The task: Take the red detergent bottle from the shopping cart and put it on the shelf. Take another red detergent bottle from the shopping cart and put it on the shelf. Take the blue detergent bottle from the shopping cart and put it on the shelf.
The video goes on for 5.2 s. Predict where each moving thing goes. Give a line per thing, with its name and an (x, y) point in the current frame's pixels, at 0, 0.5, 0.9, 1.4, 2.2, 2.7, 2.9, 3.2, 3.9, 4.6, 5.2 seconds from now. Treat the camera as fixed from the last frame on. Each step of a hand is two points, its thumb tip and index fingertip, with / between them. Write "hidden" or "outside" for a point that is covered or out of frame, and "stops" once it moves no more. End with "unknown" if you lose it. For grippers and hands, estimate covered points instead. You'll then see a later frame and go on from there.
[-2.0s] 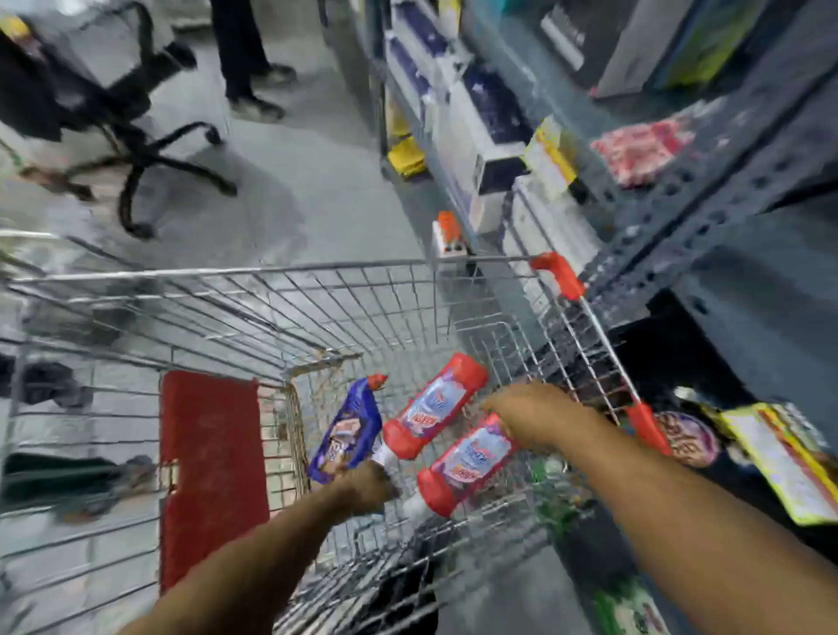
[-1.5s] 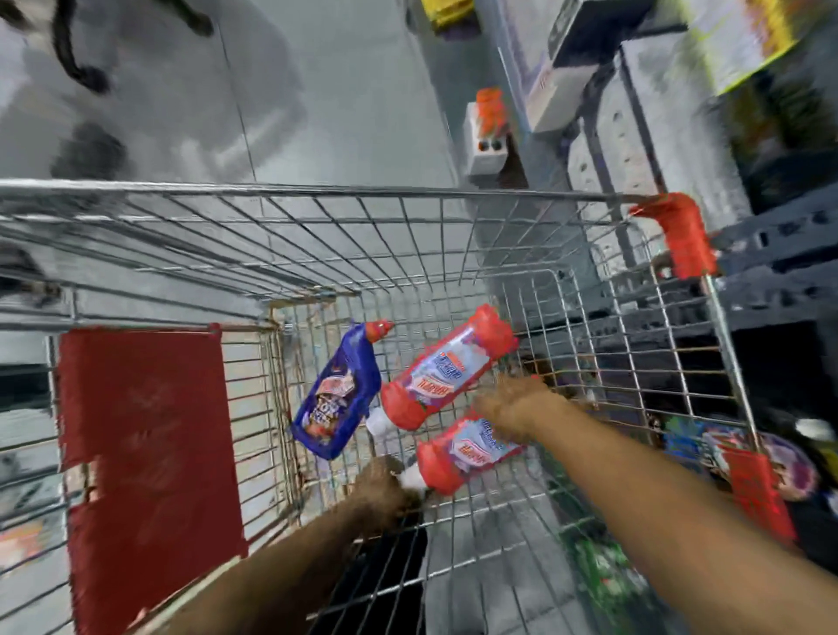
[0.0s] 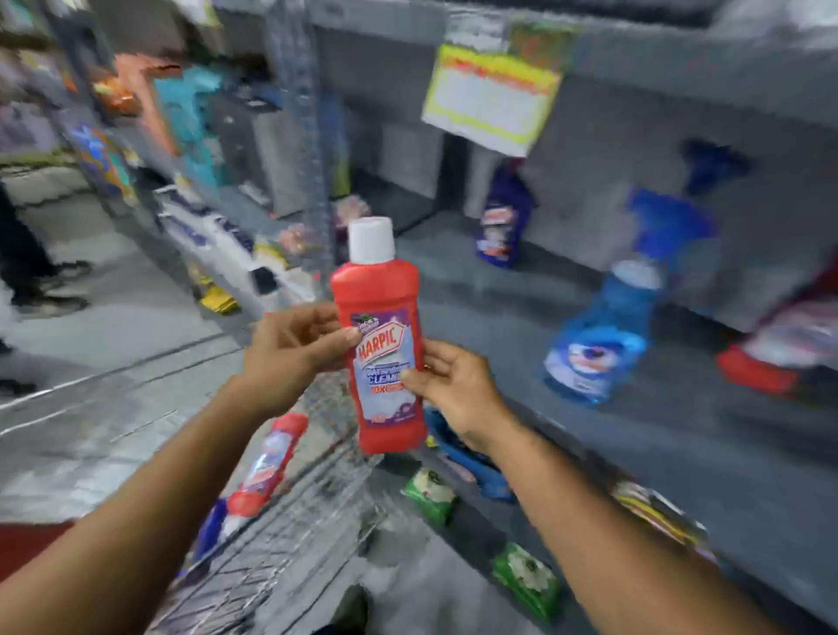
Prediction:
red Harpic bottle with white cap: (382, 351) outside outside hidden hidden hidden hidden hidden outside stops
red Harpic bottle with white cap: (266, 467) (266, 467) (266, 467) (266, 467) (264, 467) (273, 458) (244, 423) (212, 323) (670, 382) outside outside
left hand: (356, 337)/(366, 321) outside outside (285, 390)/(283, 384) (251, 490)/(259, 489) (240, 481)/(242, 482) (199, 427)/(196, 420) (175, 286)/(168, 270) (681, 361)/(700, 308) (777, 411)/(769, 368) (139, 476)/(148, 481)
right hand: (400, 379)/(398, 344) outside outside (501, 431)/(494, 408) (265, 431)/(255, 438) (289, 440)/(279, 437) (275, 426)/(265, 417) (246, 373)/(242, 348) (641, 446)/(671, 402) outside (262, 401)/(258, 386)

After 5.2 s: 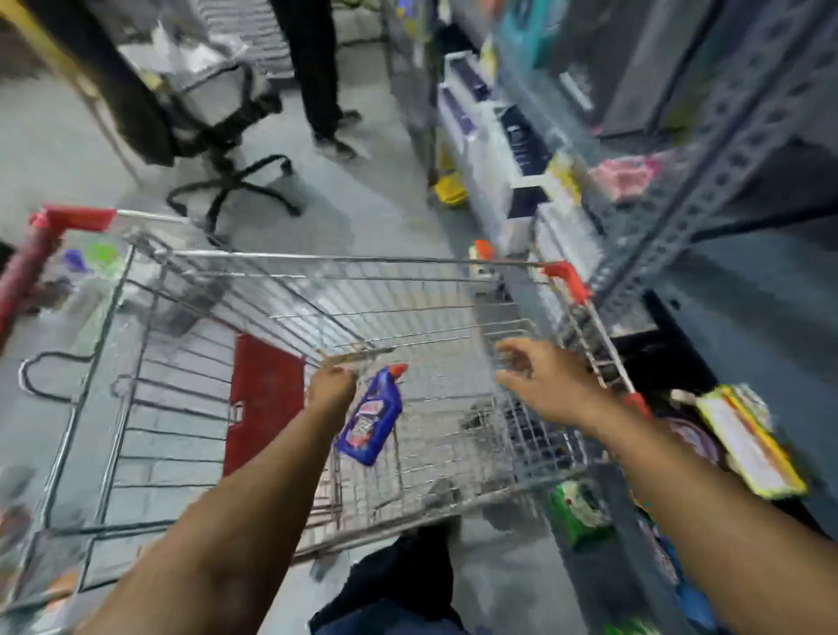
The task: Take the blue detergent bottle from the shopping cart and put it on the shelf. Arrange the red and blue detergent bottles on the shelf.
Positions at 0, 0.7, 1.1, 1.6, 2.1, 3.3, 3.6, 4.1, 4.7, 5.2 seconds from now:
dark blue Harpic bottle with orange cap: (371, 416) (365, 410) (380, 387) (515, 309) outside stops
left hand: (356, 374)/(360, 379) (348, 442)/(354, 430) (366, 438)/(363, 419) (462, 378)/(473, 351) (809, 453)/(836, 413) outside unknown
right hand: (496, 378)/(494, 353) (375, 397)/(386, 404) (385, 374)/(399, 368) (544, 317)/(552, 276) outside unknown

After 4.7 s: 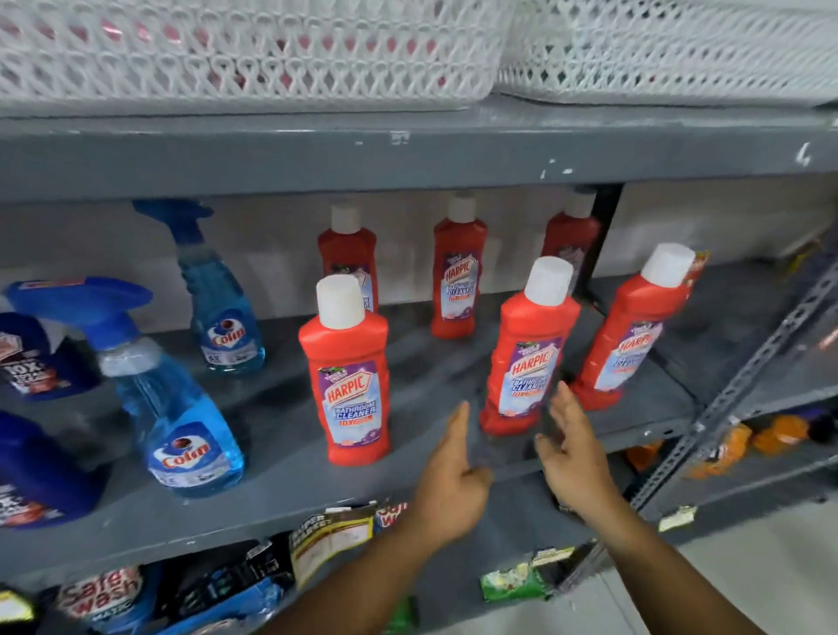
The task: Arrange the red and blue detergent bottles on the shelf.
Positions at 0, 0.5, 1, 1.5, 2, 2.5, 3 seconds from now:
red Harpic bottle with white cap: (529, 357) (491, 357) (485, 367) (485, 367) (485, 367) hidden hidden
dark blue Harpic bottle with orange cap: (37, 474) (37, 474) (37, 474) (37, 474) (37, 474) (37, 474) outside
red Harpic bottle with white cap: (630, 336) (630, 336) (623, 336) (615, 361) hidden hidden hidden
blue Colin spray bottle: (160, 406) (160, 406) (160, 406) (160, 406) (191, 406) (229, 393) (229, 393)
left hand: (477, 467)/(461, 403) (486, 457)/(478, 383) (605, 428)/(576, 371) (480, 535)/(492, 494) (178, 512)/(145, 448) outside outside
right hand: (539, 439)/(555, 385) (508, 437)/(507, 378) (627, 424)/(612, 365) (546, 470)/(532, 455) (233, 501)/(234, 425) (63, 538)/(82, 453) outside/(7, 456)

